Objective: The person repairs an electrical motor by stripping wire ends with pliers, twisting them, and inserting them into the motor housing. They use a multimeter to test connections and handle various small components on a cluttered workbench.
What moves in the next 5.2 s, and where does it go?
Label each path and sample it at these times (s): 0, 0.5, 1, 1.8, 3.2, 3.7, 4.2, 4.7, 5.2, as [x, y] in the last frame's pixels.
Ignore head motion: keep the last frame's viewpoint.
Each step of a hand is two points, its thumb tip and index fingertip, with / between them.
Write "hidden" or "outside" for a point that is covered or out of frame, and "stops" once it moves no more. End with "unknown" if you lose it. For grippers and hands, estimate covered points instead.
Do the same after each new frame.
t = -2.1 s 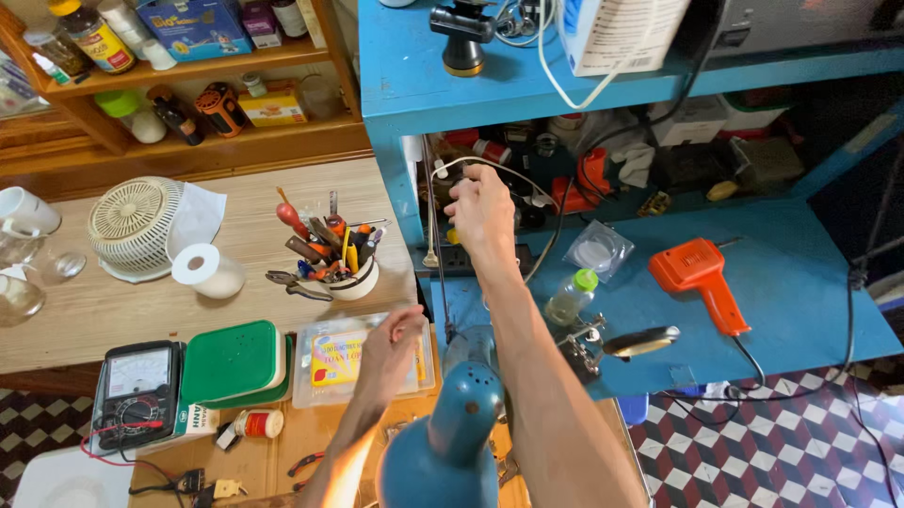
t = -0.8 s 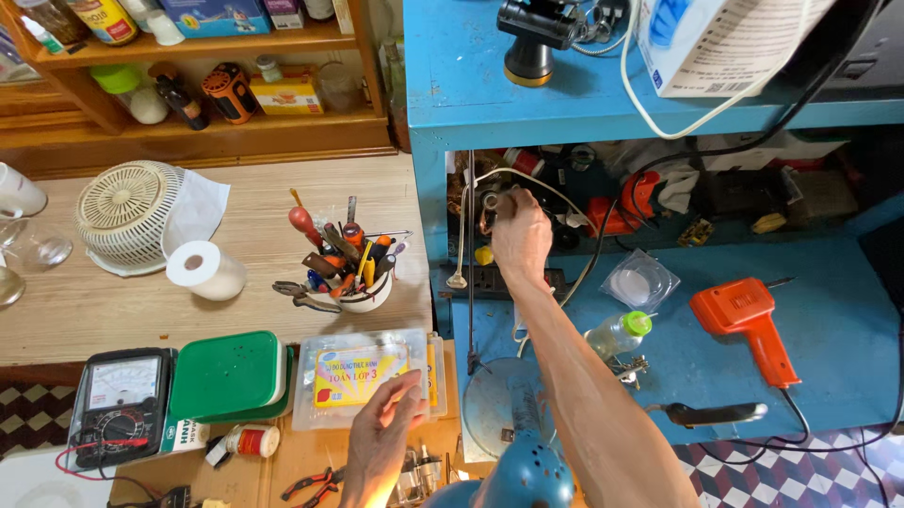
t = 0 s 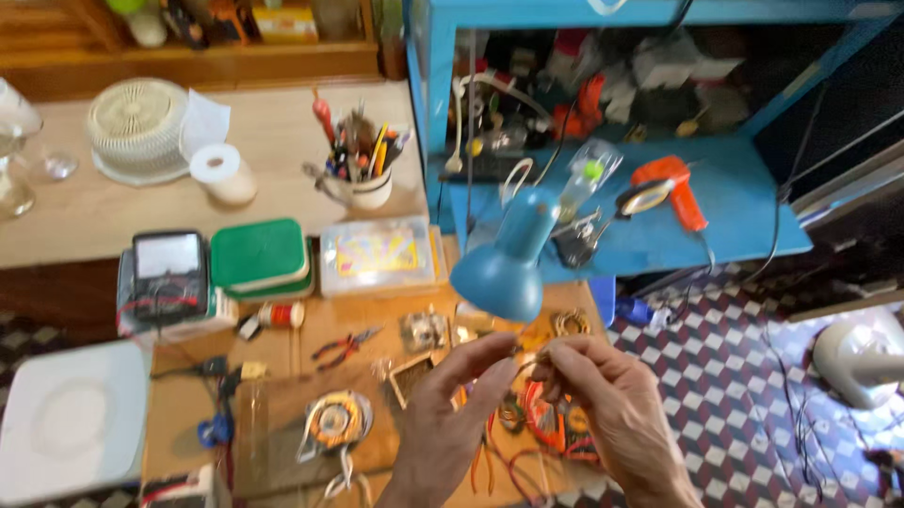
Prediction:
small coil of copper wire: [533, 373] [492, 401] [491, 387] [467, 423] [454, 431] [434, 445] [421, 454] [415, 462] [405, 465]
left hand: [498, 379]/[501, 351] [488, 379]/[494, 380] [493, 382]/[496, 385] [482, 394]/[488, 400] [461, 400]/[469, 406] [446, 414]/[448, 415] [430, 418]/[433, 424] [424, 423]/[429, 428] [412, 431]/[416, 435]
right hand: [566, 349]/[544, 354] [503, 385]/[490, 394] [495, 368]/[490, 368] [502, 365]/[489, 375] [507, 448]/[506, 453] [504, 459]/[511, 447] [505, 433]/[507, 429] [526, 396]/[530, 402] [495, 440]/[496, 441]

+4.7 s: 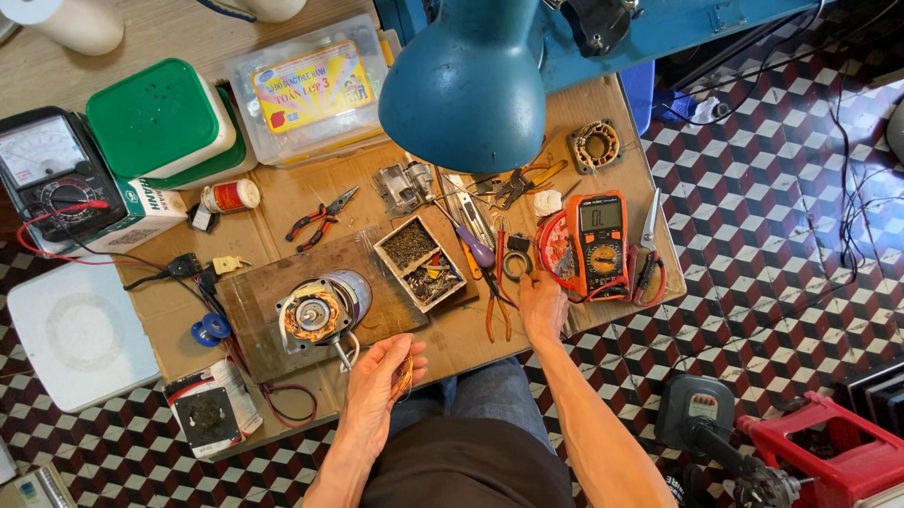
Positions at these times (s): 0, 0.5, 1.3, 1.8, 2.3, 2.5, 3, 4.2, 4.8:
small coil of copper wire: [401, 381] [392, 385] [391, 409] [401, 403] [393, 373] [392, 368] [386, 304] [384, 293] [389, 291]
orange-handled wire cutters: [497, 306] [497, 306] [487, 329] [478, 323] [486, 316] [487, 316] [461, 312] [444, 286] [455, 293]
left hand: [403, 340]/[412, 341] [391, 350]/[399, 349] [392, 375]/[401, 366] [402, 371]/[409, 361] [398, 344]/[403, 333] [396, 335]/[403, 324] [408, 293]/[412, 288] [405, 282]/[409, 274] [414, 282]/[414, 281]
right hand: [522, 274]/[528, 278] [493, 326]/[495, 325] [494, 354]/[499, 358] [475, 342]/[495, 332] [500, 335]/[509, 330] [498, 334]/[505, 327] [457, 337]/[452, 305] [442, 306]/[437, 283] [454, 312]/[449, 294]

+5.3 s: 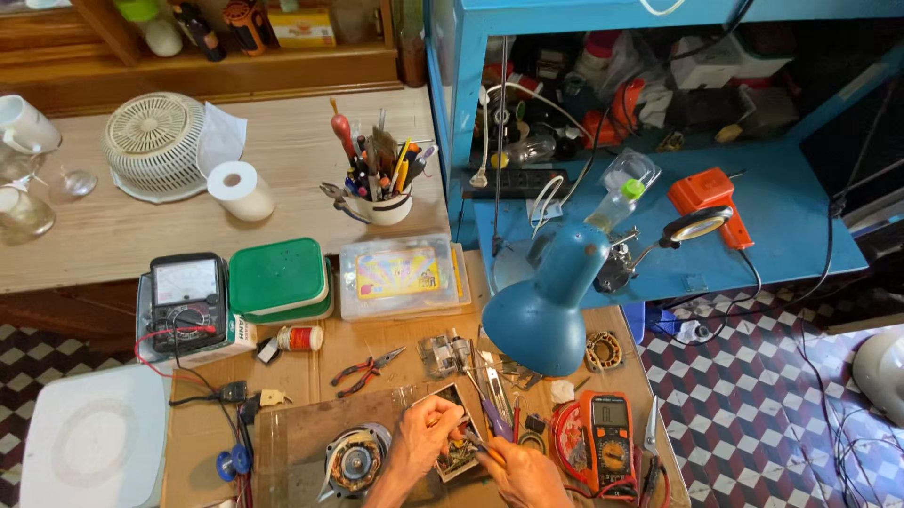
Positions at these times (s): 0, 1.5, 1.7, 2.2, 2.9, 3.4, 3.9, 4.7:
small coil of copper wire: [432, 418] [640, 272] [589, 120] hidden hidden hidden hidden hidden
orange-handled wire cutters: [483, 447] [428, 272] stops
short piece of thin copper wire: hidden hidden hidden hidden [471, 495] [473, 469] [470, 448] [479, 441]
left hand: [457, 410]/[458, 417] [459, 345]/[460, 346] [455, 356]/[454, 358] [462, 386]/[459, 385] [461, 501]/[461, 503] [454, 484]/[459, 463] [456, 448]/[466, 447] [466, 439]/[473, 437]
right hand: [484, 459]/[499, 458] [657, 276]/[653, 275] [608, 116]/[600, 110] [627, 348]/[620, 343] [489, 484]/[479, 485] [496, 464]/[487, 458] [477, 449]/[470, 454] [489, 446]/[483, 445]

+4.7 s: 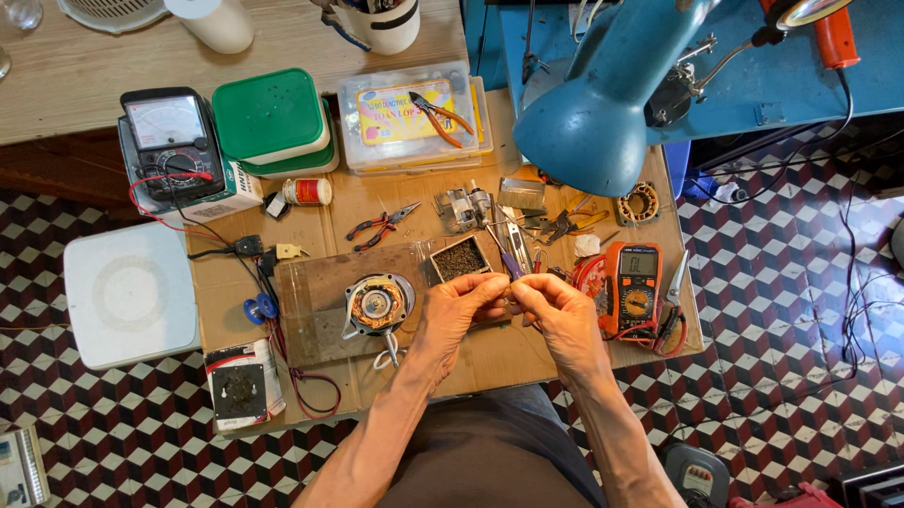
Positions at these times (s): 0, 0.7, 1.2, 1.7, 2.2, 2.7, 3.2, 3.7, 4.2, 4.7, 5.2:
short piece of thin copper wire: [510, 284] [514, 296] [514, 299] [502, 285] [498, 278] [499, 276] [516, 274] [512, 278] [479, 274] [392, 352] [421, 377]
left hand: [497, 283]/[503, 281] [503, 294]/[510, 292] [504, 295]/[510, 295] [487, 274]/[493, 278] [487, 272]/[493, 274] [488, 270]/[496, 272] [501, 280]/[510, 270] [499, 280]/[508, 275] [467, 274]/[475, 274] [377, 362]/[387, 358] [412, 380]/[420, 383]
right hand: [521, 288]/[513, 288] [517, 297]/[511, 306] [518, 299]/[514, 309] [500, 302]/[513, 278] [501, 289]/[505, 278] [504, 287]/[506, 278] [519, 287]/[522, 277] [516, 292]/[520, 279] [522, 298]/[524, 288] [477, 338]/[482, 330] [515, 376]/[516, 379]

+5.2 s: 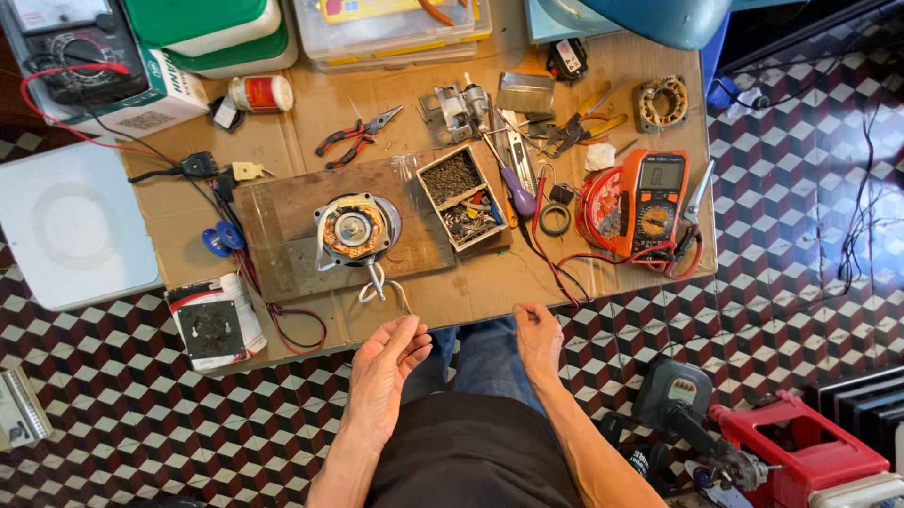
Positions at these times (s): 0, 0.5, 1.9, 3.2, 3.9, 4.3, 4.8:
short piece of thin copper wire: [417, 317] [418, 315] [434, 315] [453, 273] [524, 236] [547, 189] [542, 142]
long thin white thread: hidden hidden [464, 269] [452, 287] [529, 246] [549, 200] [545, 153]
left hand: [407, 322]/[415, 323] [409, 320]/[418, 320] [425, 317]/[433, 322] [447, 270]/[451, 273] [510, 241]/[519, 234] [531, 191]/[542, 189] [529, 141]/[540, 146]
right hand: [517, 307]/[517, 310] [456, 283]/[458, 273] [468, 264]/[469, 267] [461, 280]/[460, 291] [549, 249]/[528, 245] [559, 203]/[545, 204] [560, 154]/[548, 155]

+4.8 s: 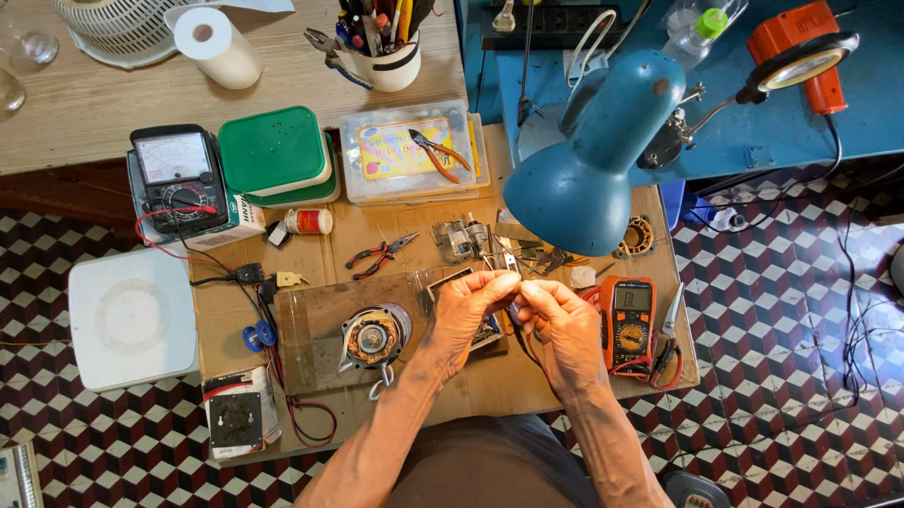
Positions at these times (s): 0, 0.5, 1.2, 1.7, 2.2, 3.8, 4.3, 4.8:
short piece of thin copper wire: [518, 279] [522, 269] [516, 269] [503, 249] [502, 259] [540, 265] [540, 258] [513, 256]
long thin white thread: [521, 286] [520, 269] [518, 279] [496, 250] [501, 261] [299, 243] [356, 252] [508, 256]
left hand: [507, 279]/[518, 281] [506, 282]/[512, 272] [512, 296]/[520, 285] [485, 271]/[485, 263] [490, 266]/[498, 266] [6, 268]/[14, 254] [114, 226]/[115, 225] [489, 256]/[495, 257]
right hand: [533, 289]/[524, 288] [540, 269]/[535, 266] [522, 259]/[518, 257] [529, 256]/[519, 257] [509, 265]/[498, 270] [545, 273]/[542, 269] [555, 259]/[540, 266] [539, 257]/[521, 262]

